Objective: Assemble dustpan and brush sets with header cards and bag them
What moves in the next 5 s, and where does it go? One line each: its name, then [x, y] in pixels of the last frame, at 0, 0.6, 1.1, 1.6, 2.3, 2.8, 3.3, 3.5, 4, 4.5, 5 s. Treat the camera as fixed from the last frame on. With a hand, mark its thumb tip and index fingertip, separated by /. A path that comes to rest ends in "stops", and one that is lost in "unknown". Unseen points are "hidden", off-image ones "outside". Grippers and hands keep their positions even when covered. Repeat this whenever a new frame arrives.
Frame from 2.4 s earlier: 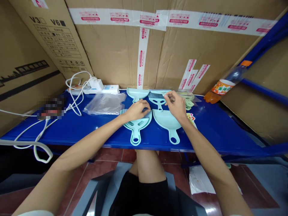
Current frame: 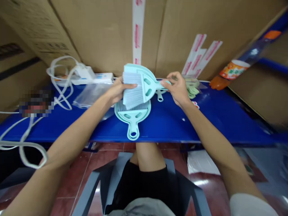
light blue hand brush: [142, 87] [145, 83] [145, 82] [145, 81] [144, 81] [147, 76] [150, 72] [151, 69] [147, 75] [147, 89] [174, 102]
light blue dustpan: [145, 86] [148, 84] [147, 82] [147, 81] [147, 81] [150, 76] [153, 72] [154, 69] [150, 75] [149, 91] [176, 106]
left hand: [139, 86]/[137, 79] [141, 80]/[137, 76] [140, 81]/[137, 76] [139, 79]/[136, 75] [134, 72]/[135, 73] [131, 71]/[130, 69] [133, 78]/[133, 69] [134, 75]/[134, 67] [135, 71]/[137, 69] [140, 81]/[143, 79] [145, 86]/[148, 85]
right hand: [158, 81]/[166, 79] [155, 86]/[160, 86] [157, 90]/[161, 86] [156, 88]/[159, 85] [157, 86]/[159, 84] [160, 84]/[171, 85] [161, 80]/[173, 84] [162, 78]/[174, 83] [163, 80]/[170, 84] [162, 83]/[162, 85] [180, 92]/[177, 87]

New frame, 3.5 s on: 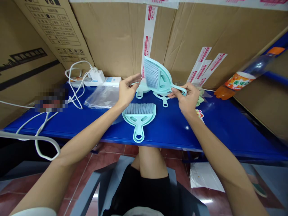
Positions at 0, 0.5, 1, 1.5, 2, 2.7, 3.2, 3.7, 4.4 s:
light blue hand brush: [158, 77] [155, 82] [153, 95] [179, 109] [180, 119] [174, 121] stops
light blue dustpan: [162, 78] [158, 83] [155, 97] [181, 113] [181, 123] [175, 124] stops
left hand: [143, 81]/[143, 75] [144, 79]/[146, 76] [148, 87]/[150, 86] [152, 93]/[154, 92] [150, 96]/[153, 97] [142, 92]/[147, 92] [139, 94]/[144, 95] [140, 94]/[144, 95] [111, 93]/[102, 85]
right hand: [169, 86]/[180, 91] [170, 88]/[176, 91] [168, 91]/[168, 93] [185, 100]/[183, 95] [185, 117]/[184, 108] [161, 101]/[160, 95] [162, 98]/[161, 94] [159, 94]/[161, 93] [153, 103]/[150, 101]

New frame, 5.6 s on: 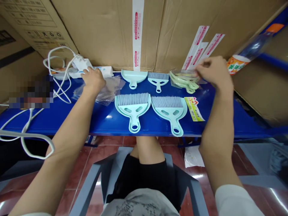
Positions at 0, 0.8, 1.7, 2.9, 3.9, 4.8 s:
yellow-green header card: [194, 109] [195, 109] hidden [136, 97] [133, 99] [133, 99]
clear plastic bags: [104, 90] [97, 90] [92, 90] stops
left hand: [102, 78]/[97, 73] [113, 74]/[112, 69] [124, 68]/[120, 67] [137, 97]/[141, 93] [134, 85]/[136, 87] [134, 85]/[135, 87]
right hand: [198, 69]/[194, 72] [195, 98]/[196, 98] unknown

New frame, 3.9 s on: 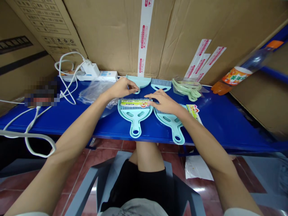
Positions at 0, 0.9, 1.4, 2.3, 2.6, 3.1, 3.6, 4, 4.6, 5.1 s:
left hand: [137, 91]/[139, 92] [137, 91]/[138, 92] [136, 91]/[138, 93] [136, 90]/[138, 92] [136, 90]/[138, 92] [140, 95]/[142, 95] stops
right hand: [148, 102]/[144, 97] [148, 102]/[145, 96] [149, 102]/[145, 96] [133, 140]/[138, 135] [133, 137]/[137, 135] [153, 103]/[152, 104] [194, 102]/[200, 103] [192, 110]/[202, 108] [199, 99]/[197, 92] [198, 106]/[201, 104]

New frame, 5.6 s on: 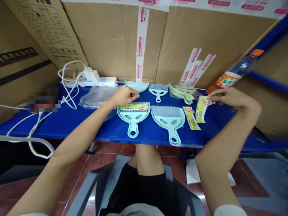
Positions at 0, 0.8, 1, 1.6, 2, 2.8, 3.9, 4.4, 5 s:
yellow-green header card: [202, 108] [149, 93] [149, 92] [152, 86] [151, 88] [170, 90] [168, 111] stops
left hand: [138, 96]/[138, 99] [135, 80]/[145, 90] [144, 89]/[141, 94] [138, 86]/[143, 84] [140, 82]/[135, 91] [134, 73]/[144, 91] [138, 77]/[142, 92] [139, 77]/[141, 92] [137, 76]/[140, 90]
right hand: [200, 99]/[205, 100] [156, 93]/[157, 85] [157, 90]/[160, 82] [161, 89]/[163, 85] [161, 87]/[165, 87] [176, 79]/[174, 86] [173, 110]/[176, 109] [175, 108]/[178, 108] [181, 113]/[194, 112]

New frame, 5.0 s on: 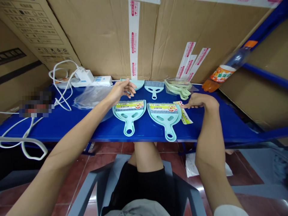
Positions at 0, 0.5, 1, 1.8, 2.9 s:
light blue dustpan and brush set: [130, 113] [130, 113] [130, 113] [130, 113] [137, 93]
yellow-green header card: [130, 105] [130, 105] [130, 105] [130, 105] [140, 84]
clear plastic bags: [92, 97] [92, 97] [99, 97] [83, 96] [93, 97]
left hand: [132, 74]/[135, 88] [111, 84]/[112, 84] [99, 85]/[93, 81] [112, 86]/[113, 87] [111, 63]/[122, 76]
right hand: [178, 110]/[191, 108] [189, 83]/[198, 89] [178, 83]/[182, 88] [138, 98]/[139, 99] [145, 85]/[149, 84]

